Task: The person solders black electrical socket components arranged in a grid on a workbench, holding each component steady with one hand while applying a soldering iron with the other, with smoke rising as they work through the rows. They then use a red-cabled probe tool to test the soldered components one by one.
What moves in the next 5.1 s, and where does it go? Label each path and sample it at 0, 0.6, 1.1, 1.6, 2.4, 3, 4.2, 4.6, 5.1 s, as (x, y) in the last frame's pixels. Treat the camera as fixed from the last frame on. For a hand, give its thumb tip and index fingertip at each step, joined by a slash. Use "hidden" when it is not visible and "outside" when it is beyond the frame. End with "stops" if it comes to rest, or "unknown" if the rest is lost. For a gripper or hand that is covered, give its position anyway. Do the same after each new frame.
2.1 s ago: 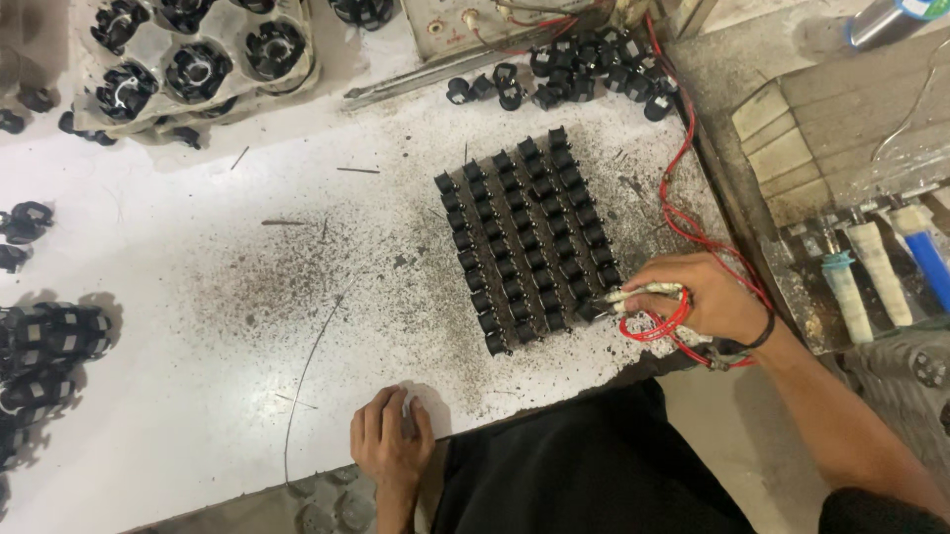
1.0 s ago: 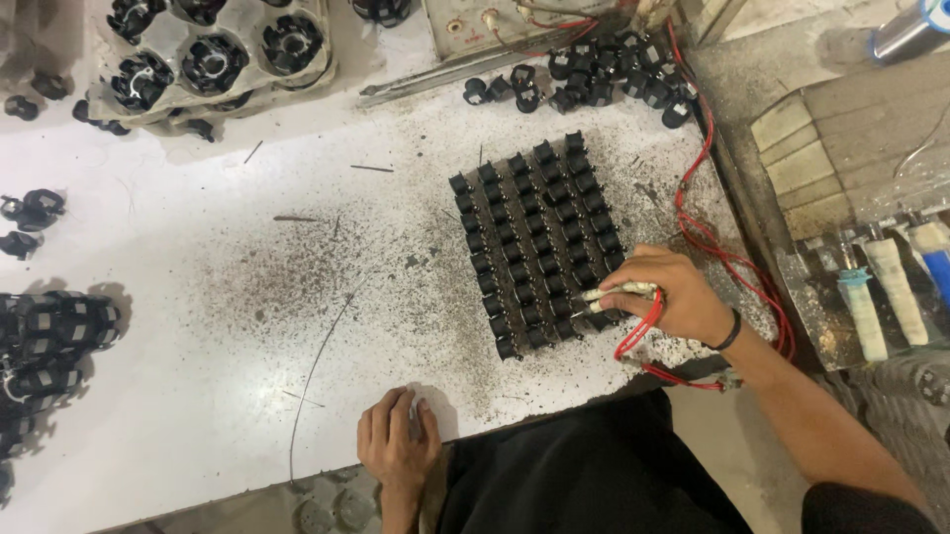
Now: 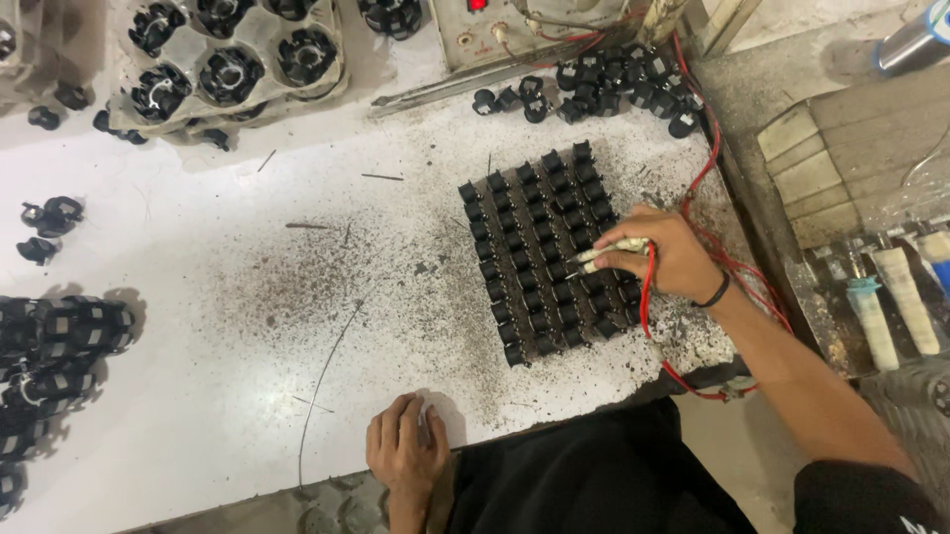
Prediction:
red-cabled test probe: (607, 252) (603, 251) (604, 252) (599, 233) (591, 214) (586, 191) (573, 152) (543, 161) (549, 182)
right hand: (602, 266)/(600, 246) (598, 265)/(596, 247) (596, 267)/(595, 247) (591, 247)/(590, 227) (584, 228)/(583, 207) (580, 204)/(582, 185) (559, 165)/(561, 142) (529, 172)/(532, 152) (536, 194)/(537, 173)

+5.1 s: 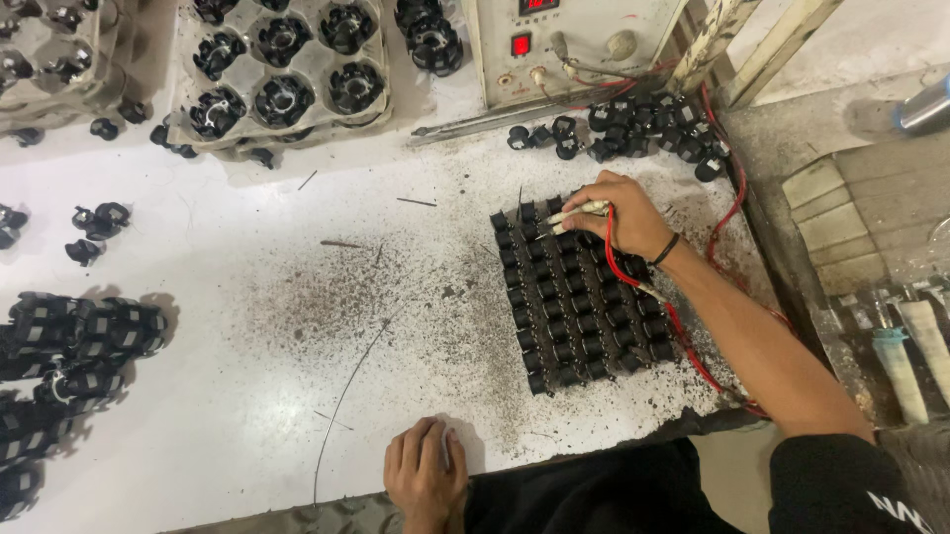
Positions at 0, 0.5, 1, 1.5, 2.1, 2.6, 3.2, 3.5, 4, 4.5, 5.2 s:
red-cabled test probe: (574, 215) (586, 233) (593, 252) (600, 265) (605, 294) (609, 308) (620, 329) (612, 341) (627, 367) (619, 369) (592, 365)
left hand: (447, 428)/(439, 421) (447, 429)/(439, 422) (446, 429)/(439, 422) (446, 429)/(439, 422) (446, 429)/(439, 424) (445, 427)/(439, 420) (446, 428)/(439, 421) (446, 427)/(439, 420) (445, 426)/(438, 421) (433, 442)/(439, 437) (451, 439)/(442, 436)
right hand: (561, 227)/(563, 206) (580, 247)/(582, 228) (588, 267)/(590, 248) (593, 280)/(596, 260) (599, 309)/(600, 288) (604, 320)/(608, 301) (613, 345)/(615, 325) (606, 356)/(608, 337) (623, 384)/(624, 361) (613, 388)/(612, 364) (590, 385)/(587, 364)

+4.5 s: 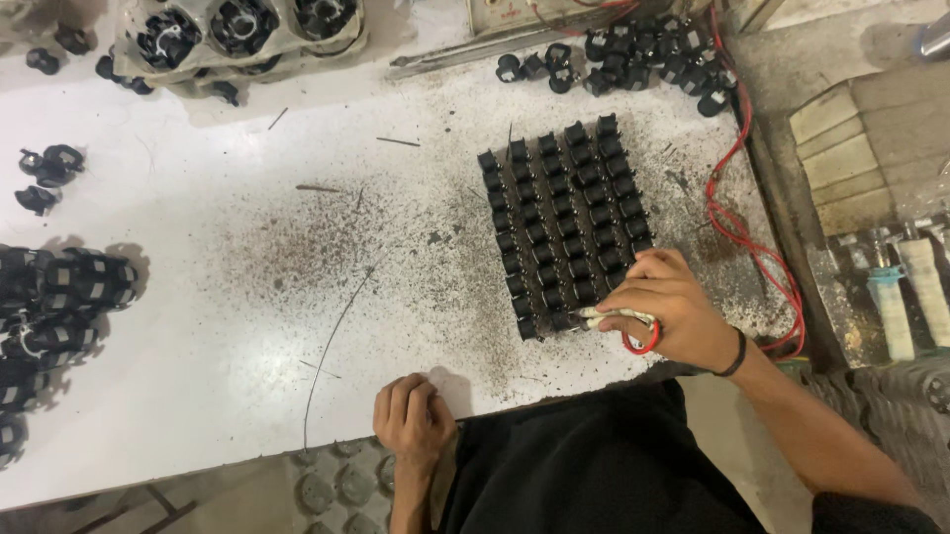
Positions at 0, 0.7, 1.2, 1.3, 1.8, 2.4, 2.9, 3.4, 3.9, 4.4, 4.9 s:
red-cabled test probe: (610, 314) (583, 312) (575, 292) (577, 275) (569, 250) (552, 229) (559, 207) (550, 211) (545, 185) (543, 162) (539, 140)
left hand: (423, 391)/(429, 385) (441, 387)/(432, 384) stops
right hand: (603, 333)/(603, 310) (581, 332)/(578, 311) (572, 313)/(571, 291) (573, 299)/(572, 274) (564, 273)/(565, 248) (547, 249)/(548, 225) (556, 223)/(556, 205) (545, 227)/(544, 206) (537, 199)/(537, 179) (538, 176)/(536, 156) (528, 155)/(528, 138)

